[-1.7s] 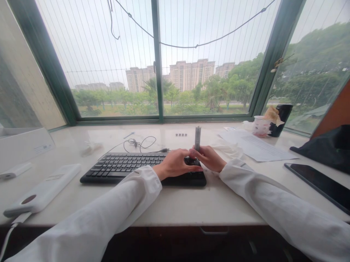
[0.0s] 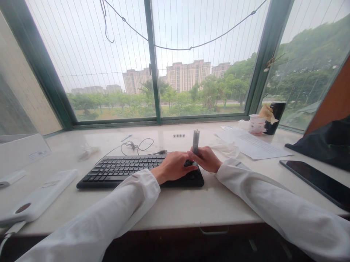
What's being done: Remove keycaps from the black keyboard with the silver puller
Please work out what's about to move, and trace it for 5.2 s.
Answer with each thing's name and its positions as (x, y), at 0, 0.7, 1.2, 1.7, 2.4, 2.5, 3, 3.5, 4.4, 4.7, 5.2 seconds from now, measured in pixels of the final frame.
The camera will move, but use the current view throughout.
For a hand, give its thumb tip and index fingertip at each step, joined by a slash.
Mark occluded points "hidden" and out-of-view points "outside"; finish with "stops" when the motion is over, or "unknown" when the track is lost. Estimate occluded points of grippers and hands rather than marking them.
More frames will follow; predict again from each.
silver-grey keycap puller: (196, 143) (196, 153) (194, 148) (194, 149) (195, 147) (195, 146) (195, 146) (196, 147) (200, 139) (203, 135) (204, 134)
left hand: (197, 168)/(194, 163) (194, 166)/(191, 166) (197, 168)/(193, 163) (197, 168)/(192, 163) (198, 171)/(190, 162) (199, 170)/(189, 163) (197, 170)/(190, 162) (197, 169)/(189, 165) (198, 167)/(195, 162) (211, 181)/(211, 174) (211, 186)/(211, 187)
right hand: (188, 153)/(193, 160) (187, 160)/(196, 166) (187, 156)/(191, 161) (185, 156)/(195, 164) (186, 153)/(196, 163) (186, 153)/(196, 164) (187, 152)/(197, 162) (189, 154)/(197, 164) (195, 146)/(196, 154) (194, 142)/(196, 151) (193, 139)/(198, 149)

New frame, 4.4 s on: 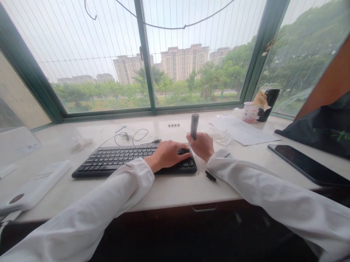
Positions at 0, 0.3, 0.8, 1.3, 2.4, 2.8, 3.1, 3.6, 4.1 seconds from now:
silver-grey keycap puller: (194, 127) (196, 123) (198, 122) (198, 124) (192, 125) (189, 131) (190, 131) (190, 135) (191, 134)
long black keycap: (211, 176) (211, 176) (211, 176) (211, 178) (181, 137) (178, 142) stops
left hand: (191, 154)/(188, 149) (202, 166)/(203, 159) (202, 170)/(203, 172) (207, 184)/(215, 179) (181, 134)/(185, 137) (177, 132)/(182, 138) (182, 135)/(182, 138) (181, 137)/(184, 138) (181, 137)/(185, 142)
right hand: (189, 134)/(190, 142) (188, 130)/(190, 139) (187, 127)/(191, 137) (185, 127)/(188, 138) (185, 134)/(182, 134) (182, 140)/(183, 140) (182, 139)/(184, 139) (181, 146)/(178, 137) (181, 143)/(180, 137)

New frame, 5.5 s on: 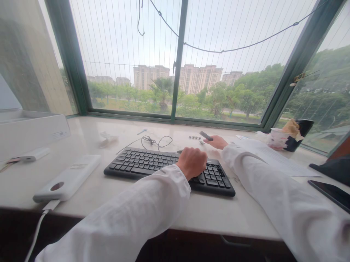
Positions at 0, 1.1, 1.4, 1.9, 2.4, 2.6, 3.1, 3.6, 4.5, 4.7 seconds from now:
silver-grey keycap puller: (206, 136) (201, 136) (201, 135) (200, 136) (202, 133) (208, 129) (245, 132) (233, 145) (227, 150) (228, 150)
left hand: (207, 156)/(200, 162) (207, 158)/(201, 162) (207, 158)/(201, 162) (208, 158)/(201, 162) (207, 158)/(201, 162) (206, 158)/(199, 161) (236, 195)/(224, 168) (230, 195)/(218, 164) (228, 187)/(215, 167) (229, 182)/(218, 167)
right hand: (203, 142)/(206, 143) (199, 141)/(206, 142) (199, 139)/(206, 141) (199, 141)/(204, 142) (200, 138)/(205, 140) (205, 134)/(207, 136) (236, 135)/(235, 147) (222, 157)/(229, 166) (220, 160)/(229, 171) (219, 160)/(228, 169)

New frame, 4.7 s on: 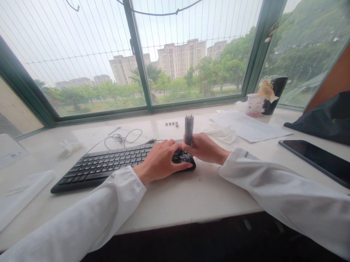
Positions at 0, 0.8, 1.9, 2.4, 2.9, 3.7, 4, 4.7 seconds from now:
silver-grey keycap puller: (189, 131) (190, 130) (182, 133) (181, 133) (181, 133) (182, 132) (183, 132) (183, 135)
left hand: (191, 165)/(184, 152) (190, 163)/(187, 154) (185, 152)/(188, 148) (184, 151)/(189, 148) (186, 152)/(189, 149) (183, 159)/(186, 159) (183, 159)/(188, 160) (184, 154)/(183, 159)
right hand: (180, 145)/(191, 151) (180, 147)/(187, 149) (181, 152)/(182, 147) (181, 153)/(182, 147) (181, 153)/(182, 148) (180, 150)/(182, 148) stops

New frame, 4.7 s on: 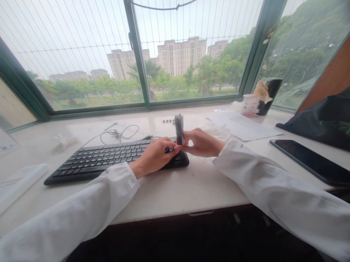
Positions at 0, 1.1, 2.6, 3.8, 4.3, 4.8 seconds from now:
silver-grey keycap puller: (179, 131) (180, 131) (179, 130) (183, 134) (183, 138) (195, 124)
left hand: (179, 150)/(178, 155) (181, 149)/(181, 150) (176, 158)/(175, 163) (186, 161)/(184, 155) (187, 161)/(181, 157) (189, 162)/(184, 155)
right hand: (177, 148)/(179, 146) (177, 149)/(178, 146) (176, 148)/(178, 145) (177, 147)/(179, 148) (178, 148)/(179, 150) (185, 136)/(187, 140)

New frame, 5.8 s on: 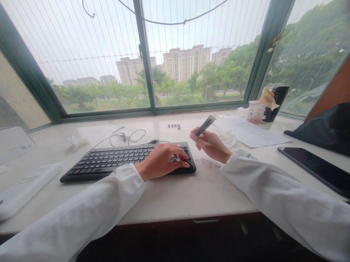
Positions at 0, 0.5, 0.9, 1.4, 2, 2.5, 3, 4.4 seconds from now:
silver-grey keycap puller: (205, 127) (199, 138) (200, 149) (199, 152) (199, 147) (198, 146) (196, 145) (204, 150)
left hand: (190, 166)/(189, 162) (181, 147)/(179, 148) (181, 148)/(178, 148) (182, 148)/(180, 148) (182, 147)/(179, 148) (182, 147)/(179, 147) (181, 146)/(178, 147) (179, 147)/(178, 147)
right hand: (190, 135)/(192, 138) (190, 139)/(194, 136) (187, 156)/(193, 145) (188, 157)/(193, 147) (187, 159)/(193, 147) (188, 159)/(192, 146) (190, 158)/(189, 147) (189, 151)/(195, 142)

